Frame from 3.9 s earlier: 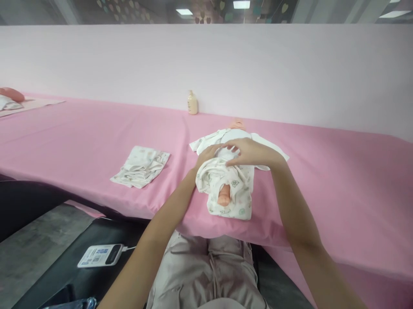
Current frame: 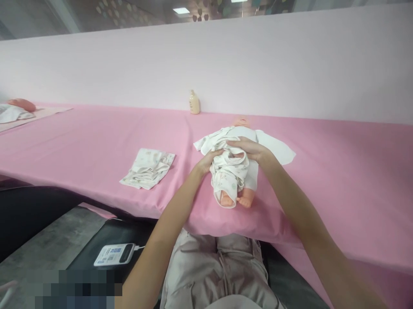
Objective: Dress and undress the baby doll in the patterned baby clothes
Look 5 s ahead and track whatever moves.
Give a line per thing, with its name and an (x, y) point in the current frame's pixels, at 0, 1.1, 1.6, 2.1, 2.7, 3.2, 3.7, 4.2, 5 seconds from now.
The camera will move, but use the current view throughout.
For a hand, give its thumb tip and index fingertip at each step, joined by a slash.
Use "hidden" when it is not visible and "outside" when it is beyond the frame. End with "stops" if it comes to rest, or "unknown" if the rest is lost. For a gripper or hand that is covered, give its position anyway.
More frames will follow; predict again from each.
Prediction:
baby doll: (239, 154) (239, 154) (238, 151) (243, 150) (247, 149) (259, 149) (255, 147) (251, 149) (244, 150)
patterned baby pants: (230, 170) (230, 169) (229, 169) (253, 188) (241, 177) (255, 179) (253, 181) (253, 172) (248, 184)
left hand: (227, 152)/(231, 148) (228, 156)/(230, 154) (232, 163)/(233, 154) (238, 187)/(241, 196) (239, 165)/(249, 158) (248, 171)/(257, 164) (260, 166)/(258, 158) (277, 201)/(269, 197) (254, 168)/(251, 166)
right hand: (224, 145)/(221, 145) (245, 144)/(238, 141) (244, 178)/(240, 170) unknown

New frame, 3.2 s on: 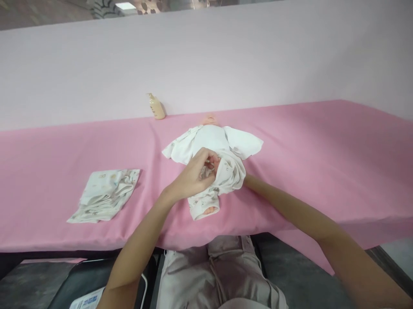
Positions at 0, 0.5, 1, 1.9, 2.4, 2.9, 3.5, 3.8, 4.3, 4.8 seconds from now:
patterned baby pants: (219, 182) (224, 181) (223, 171) (218, 186) (216, 180) (216, 178) (216, 179) (217, 179) (222, 172) (217, 180)
left hand: (212, 175)/(219, 166) (226, 165)/(222, 157) (246, 197)/(240, 194) (220, 169)/(219, 165) (198, 155)/(199, 157) (198, 150)/(199, 153) (199, 163)/(197, 165) (195, 156)/(193, 161) (190, 142)/(194, 148) (196, 144)/(197, 148)

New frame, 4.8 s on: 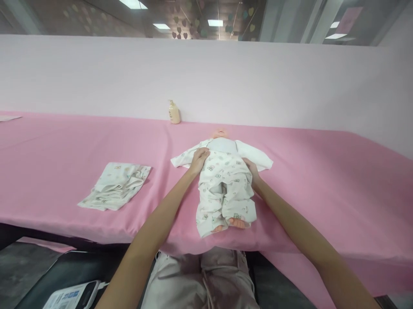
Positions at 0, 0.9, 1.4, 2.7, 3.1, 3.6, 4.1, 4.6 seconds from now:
patterned baby pants: (225, 189) (222, 181) (222, 186) (223, 198) stops
right hand: (240, 159)/(242, 164) (239, 149)/(233, 155) (237, 151)/(235, 156) (256, 152)/(259, 153) (248, 138)/(248, 141) (224, 136)/(226, 142) (221, 140)/(221, 139) (228, 136)/(224, 139)

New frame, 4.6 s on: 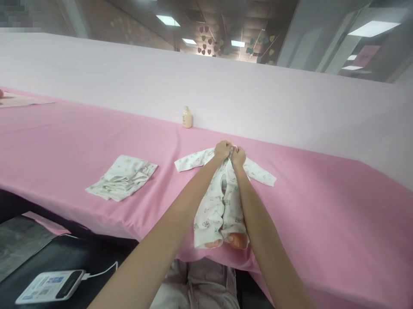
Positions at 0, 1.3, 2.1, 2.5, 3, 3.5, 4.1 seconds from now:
left hand: (228, 146)/(230, 149) (226, 147)/(225, 146) (224, 152)/(229, 149) (224, 154)/(227, 153) (221, 159)/(226, 157) (220, 157)/(222, 155) (219, 157)/(222, 155)
right hand: (235, 147)/(231, 150) (229, 151)/(227, 150) (230, 151)/(230, 151) (229, 152)/(226, 151) (225, 152)/(228, 154) unknown

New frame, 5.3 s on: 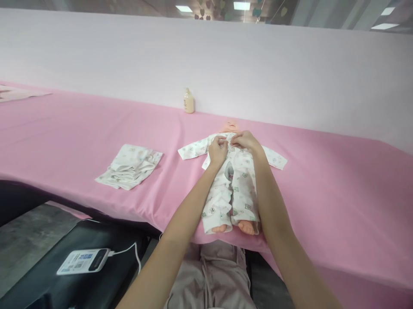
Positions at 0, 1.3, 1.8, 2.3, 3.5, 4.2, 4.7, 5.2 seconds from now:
left hand: (225, 143)/(226, 139) (229, 150)/(231, 151) (230, 149)/(230, 148) unknown
right hand: (232, 143)/(231, 142) (237, 151)/(237, 149) (235, 150)/(231, 142) (235, 153)/(228, 147) (231, 151)/(232, 150) (233, 159)/(231, 152) (233, 161)/(232, 156) (233, 161)/(232, 157)

